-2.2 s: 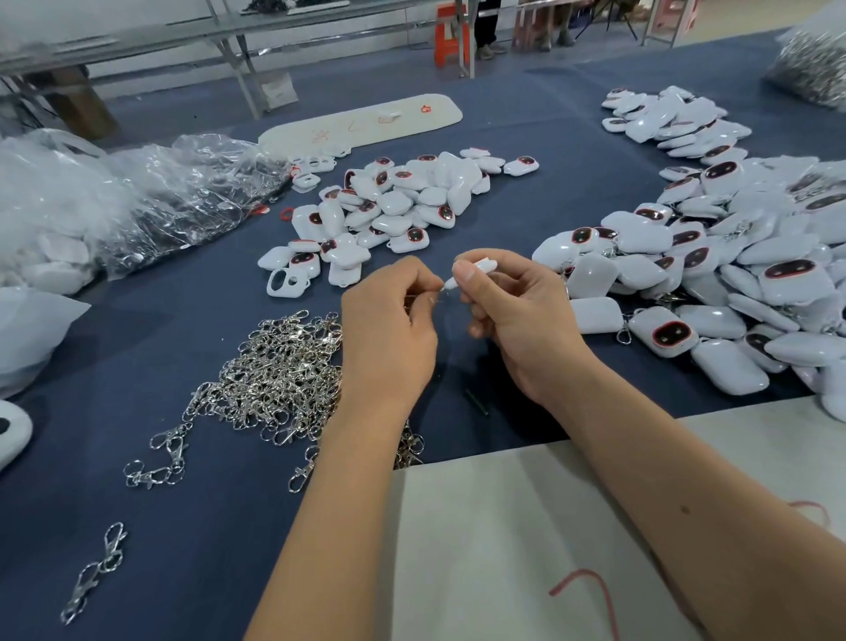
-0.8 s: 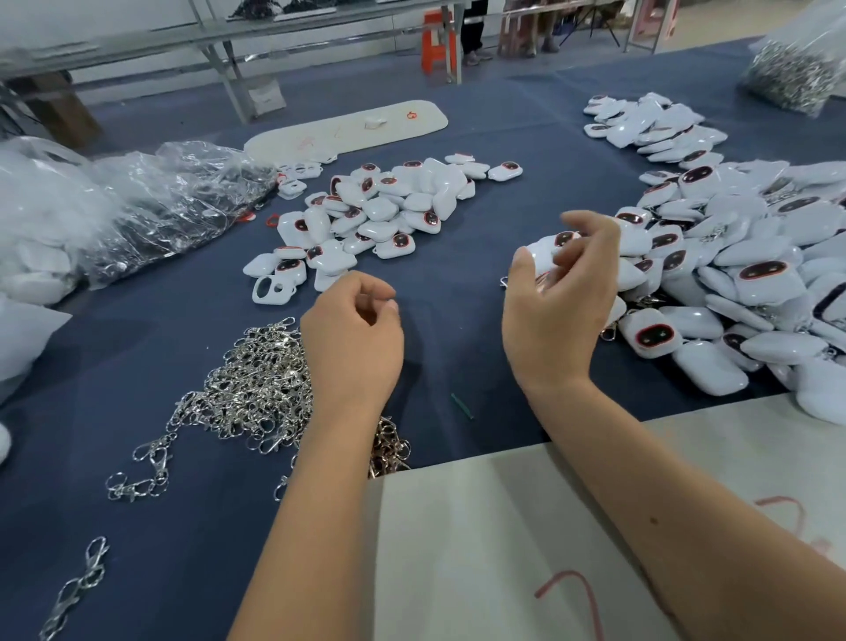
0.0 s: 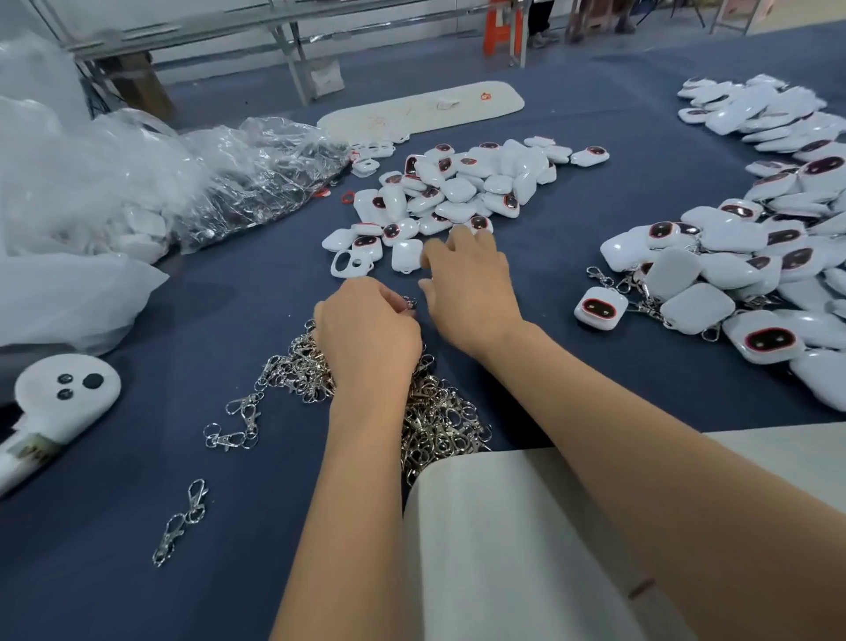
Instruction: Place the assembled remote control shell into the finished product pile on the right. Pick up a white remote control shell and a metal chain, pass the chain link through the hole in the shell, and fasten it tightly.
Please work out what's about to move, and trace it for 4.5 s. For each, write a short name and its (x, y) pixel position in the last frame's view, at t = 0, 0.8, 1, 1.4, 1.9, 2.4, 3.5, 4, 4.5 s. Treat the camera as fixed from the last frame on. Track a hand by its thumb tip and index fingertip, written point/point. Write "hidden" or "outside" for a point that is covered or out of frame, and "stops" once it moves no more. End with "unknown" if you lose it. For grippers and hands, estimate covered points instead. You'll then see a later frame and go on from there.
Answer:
white remote control shell: (431, 254) (537, 286) (574, 297) (596, 287) (583, 291) (577, 295) (595, 279) (583, 256) (569, 270)
metal chain clasp: (408, 304) (503, 294) (501, 285) (522, 283) (528, 302) (522, 310) (533, 293) (538, 307) (532, 307)
left hand: (403, 307)/(408, 307) (497, 277)/(486, 290) (493, 275)/(487, 290) (510, 285)/(491, 282) (518, 297)/(519, 301) (501, 300)/(516, 309) (508, 277)/(520, 289) (517, 290)/(527, 301) (515, 290)/(524, 299)
right hand: (427, 275)/(433, 254) (546, 253)/(534, 271) (517, 282)/(506, 292) (532, 278)/(533, 284) (532, 289)/(527, 281) (528, 298)/(528, 279) (550, 289)/(564, 244) (570, 249)/(570, 241) (558, 270)/(544, 259)

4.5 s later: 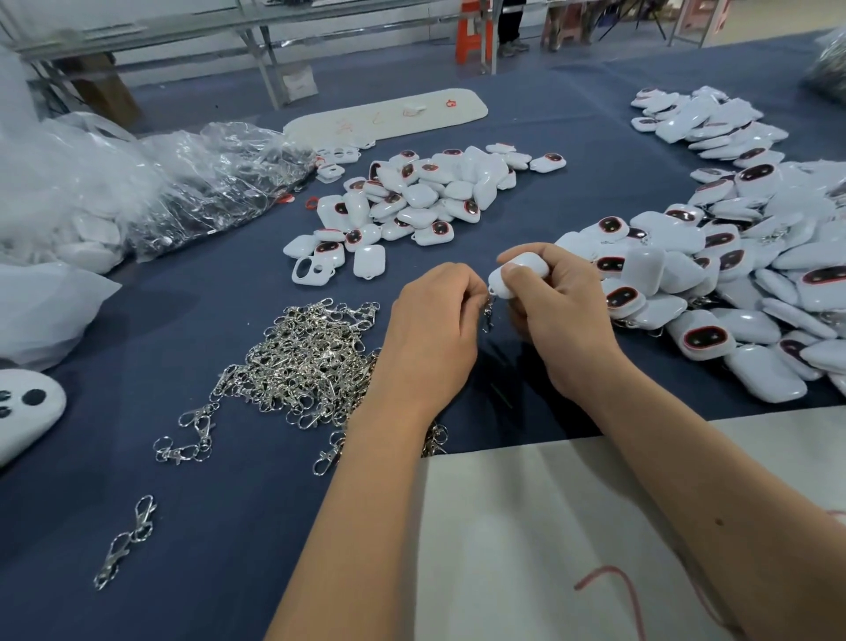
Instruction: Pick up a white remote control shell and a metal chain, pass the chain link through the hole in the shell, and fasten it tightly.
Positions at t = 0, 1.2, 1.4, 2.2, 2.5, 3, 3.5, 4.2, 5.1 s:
white remote control shell: (517, 274) (508, 278) (503, 280) (501, 282) (509, 268) (503, 274) (496, 284) (498, 275) (493, 285)
metal chain clasp: (486, 311) (487, 292) (482, 296) (467, 309) (476, 285) (469, 289) (463, 305) (463, 286) (462, 295)
left hand: (469, 294)/(478, 303) (477, 276)/(484, 277) (471, 283)/(481, 274) (448, 299)/(469, 301) (465, 283)/(472, 282) (461, 276)/(472, 286) (450, 296)/(459, 309) (461, 283)/(466, 274) (438, 295)/(462, 294)
right hand: (511, 274)/(498, 264) (505, 271)/(500, 271) (502, 275)/(498, 272) (476, 267)/(491, 279) (503, 237)/(508, 274) (497, 234)/(503, 283) (481, 243)/(488, 299) (484, 256)/(478, 272) (472, 289)/(467, 278)

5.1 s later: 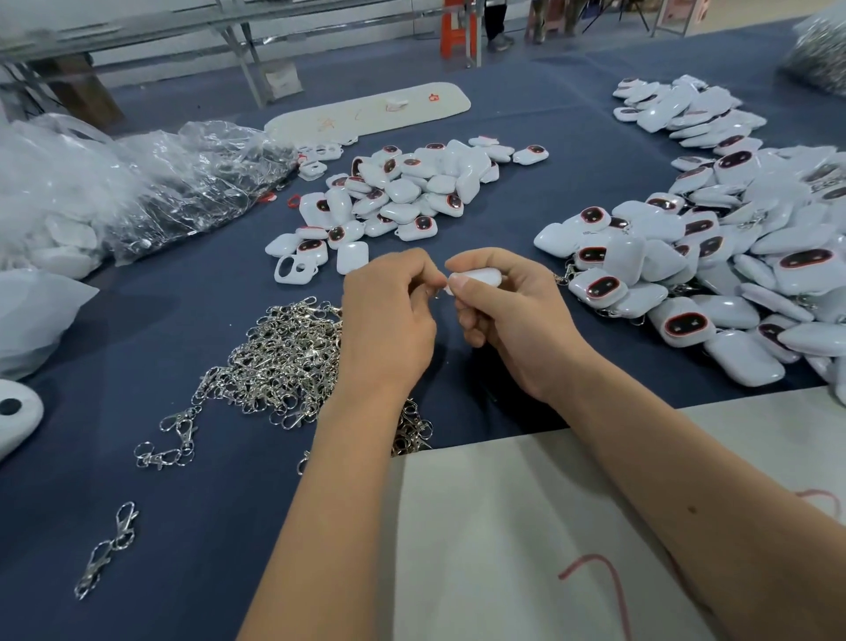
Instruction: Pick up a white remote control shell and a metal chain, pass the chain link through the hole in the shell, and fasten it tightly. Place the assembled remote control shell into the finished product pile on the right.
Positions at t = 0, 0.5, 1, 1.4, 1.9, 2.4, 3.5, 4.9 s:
white remote control shell: (476, 279) (468, 267) (475, 267) (558, 238) (544, 241) stops
metal chain clasp: (446, 289) (437, 267) (442, 279) (494, 277) (565, 273) (565, 273) hidden hidden
white remote control shell: (352, 258) (352, 258) (352, 258) (352, 258) (352, 258) (370, 283) (493, 284) (500, 282)
metal chain clasp: hidden hidden hidden hidden (350, 308) (353, 313) (444, 281) (451, 288)
left hand: (421, 291)/(443, 288) (430, 271)/(437, 269) (427, 281)/(436, 283) (414, 282)/(424, 279) (337, 314)/(332, 294) (335, 289)/(344, 288) (434, 270)/(424, 284) (440, 280)/(448, 282)
right hand: (454, 283)/(449, 272) (452, 279)/(451, 259) (460, 269)/(458, 256) (546, 238)/(615, 202) (392, 308)/(362, 261) (363, 286)/(383, 266) (449, 279)/(456, 299) (462, 279)/(454, 284)

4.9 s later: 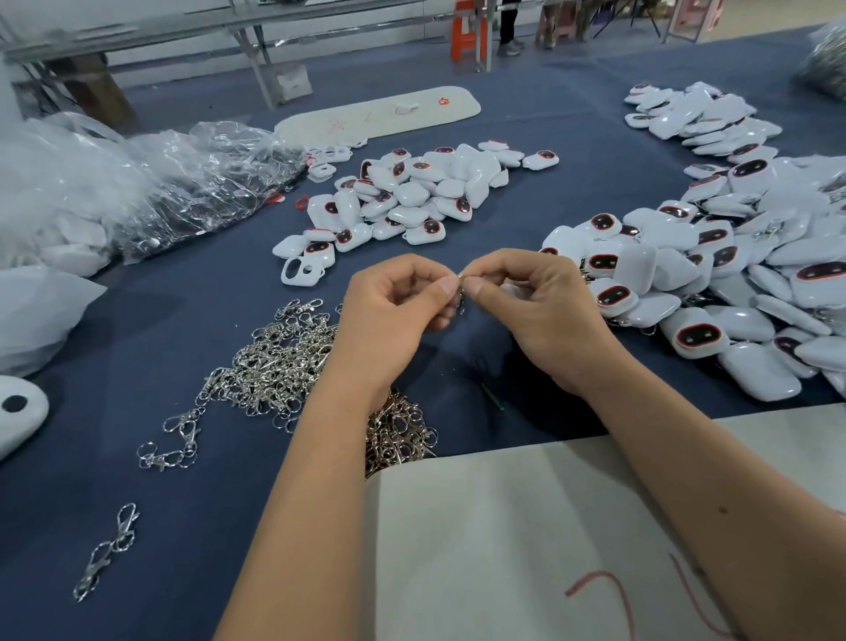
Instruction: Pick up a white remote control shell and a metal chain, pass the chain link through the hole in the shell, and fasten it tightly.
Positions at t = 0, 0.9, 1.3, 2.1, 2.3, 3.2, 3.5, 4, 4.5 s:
white remote control shell: (509, 288) (507, 295) (513, 299) (506, 300) (504, 301) (499, 284) (497, 287) (500, 278) (496, 277)
metal chain clasp: (459, 293) (459, 306) (457, 307) (468, 282) (456, 297) (473, 319) (471, 320) (483, 299) (478, 295)
left hand: (448, 285)/(456, 287) (442, 296)/(455, 300) (437, 296)/(452, 304) (448, 270)/(461, 280) (439, 286)/(448, 295) (455, 309)/(463, 319) (452, 309)/(462, 317) (468, 286)/(474, 285) (463, 288)/(468, 287)
right hand: (470, 285)/(462, 290) (467, 298)/(461, 302) (470, 293)/(463, 299) (476, 270)/(466, 270) (493, 242)/(499, 280) (487, 273)/(482, 285) (487, 280)/(482, 291) (500, 275)/(491, 279) (493, 257)/(491, 275)

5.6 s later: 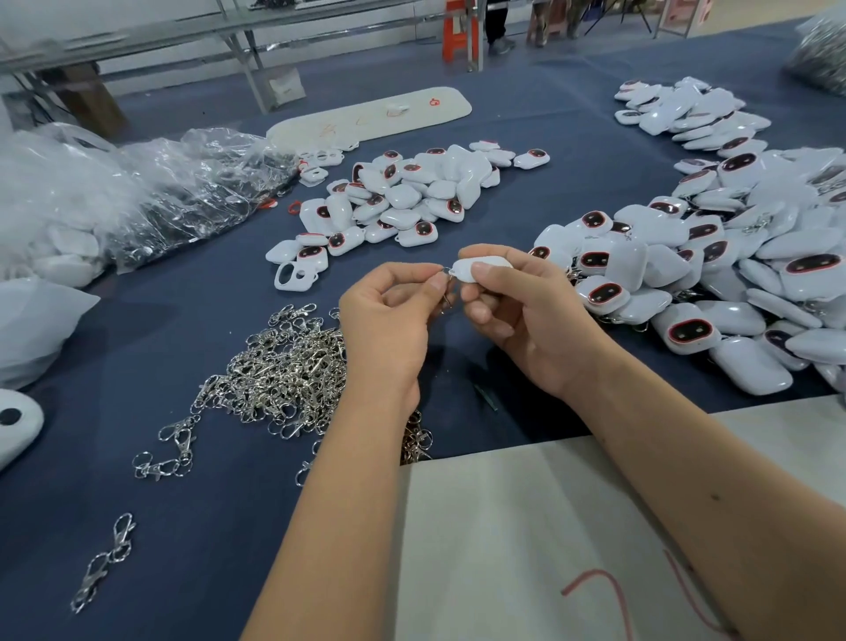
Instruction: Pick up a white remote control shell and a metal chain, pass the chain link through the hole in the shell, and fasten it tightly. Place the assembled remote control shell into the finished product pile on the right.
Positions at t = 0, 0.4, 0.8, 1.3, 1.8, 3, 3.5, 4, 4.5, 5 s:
white remote control shell: (480, 268) (484, 270) (482, 262) (468, 269) (469, 271) (486, 263) (592, 245) stops
metal chain clasp: (447, 287) (459, 297) (455, 297) (435, 267) (433, 271) (451, 281) hidden hidden hidden hidden
white remote control shell: (416, 234) (416, 234) (416, 234) (416, 234) (416, 234) (416, 234) (416, 234) (411, 235) (408, 240) (423, 273)
metal chain clasp: hidden hidden hidden hidden hidden hidden hidden hidden (368, 308) (383, 294)
left hand: (442, 284)/(439, 274) (444, 302)/(459, 299) (449, 289)/(457, 287) (425, 272)/(429, 270) (427, 273)/(429, 270) (439, 288)/(448, 281) (389, 308)/(389, 291) (360, 309)/(351, 297) (371, 303)/(358, 292) (376, 292)/(380, 294)
right hand: (470, 273)/(462, 256) (466, 264)/(467, 275) (472, 263)/(465, 251) (460, 279)/(453, 256) (461, 278)/(451, 258) (472, 264)/(475, 250) (502, 269)/(524, 223) (406, 286)/(392, 237) (392, 280)/(398, 242) (397, 261)/(421, 265)

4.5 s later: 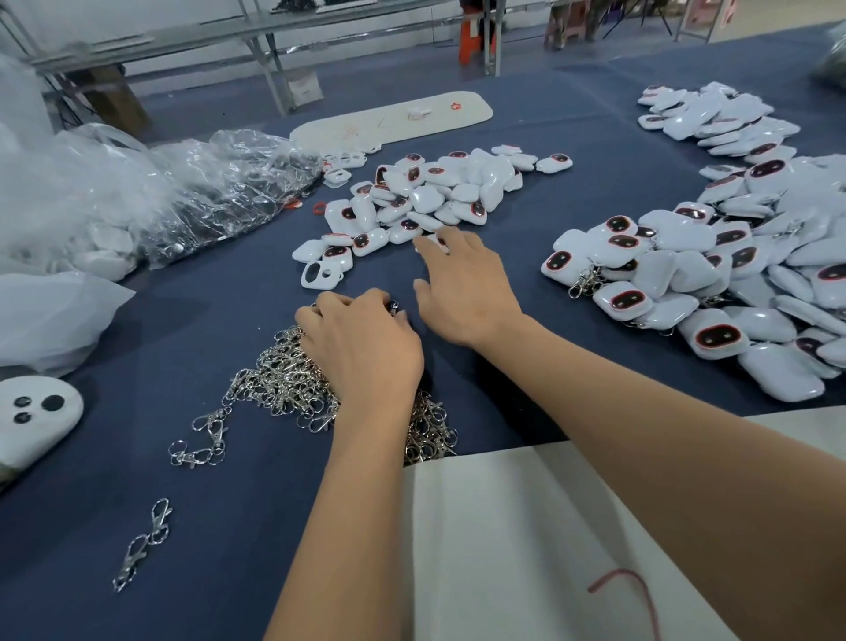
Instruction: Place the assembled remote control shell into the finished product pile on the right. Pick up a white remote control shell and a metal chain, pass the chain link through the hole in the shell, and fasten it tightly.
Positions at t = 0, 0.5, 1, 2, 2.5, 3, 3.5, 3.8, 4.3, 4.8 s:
white remote control shell: (434, 242) (449, 274) (536, 309) hidden hidden hidden hidden hidden hidden (519, 276)
metal chain clasp: (394, 308) (410, 294) (477, 293) (491, 307) (489, 311) (487, 311) (490, 306) (490, 306) (491, 305) (510, 326)
left hand: (398, 303)/(384, 291) (403, 292)/(407, 294) (474, 307)/(471, 308) (473, 299)/(486, 300) (470, 304)/(480, 309) (472, 300)/(478, 306) (472, 296)/(481, 301) (473, 294)/(482, 304) (476, 293)/(479, 299) (492, 326)/(499, 326)
right hand: (417, 281)/(423, 243) (423, 262)/(447, 266) (485, 302)/(481, 304) (494, 295)/(491, 306) (494, 300)/(493, 310) (492, 291)/(484, 302) (497, 290)/(485, 302) (498, 296)/(487, 299) (497, 280)/(493, 300) (526, 258)/(523, 264)

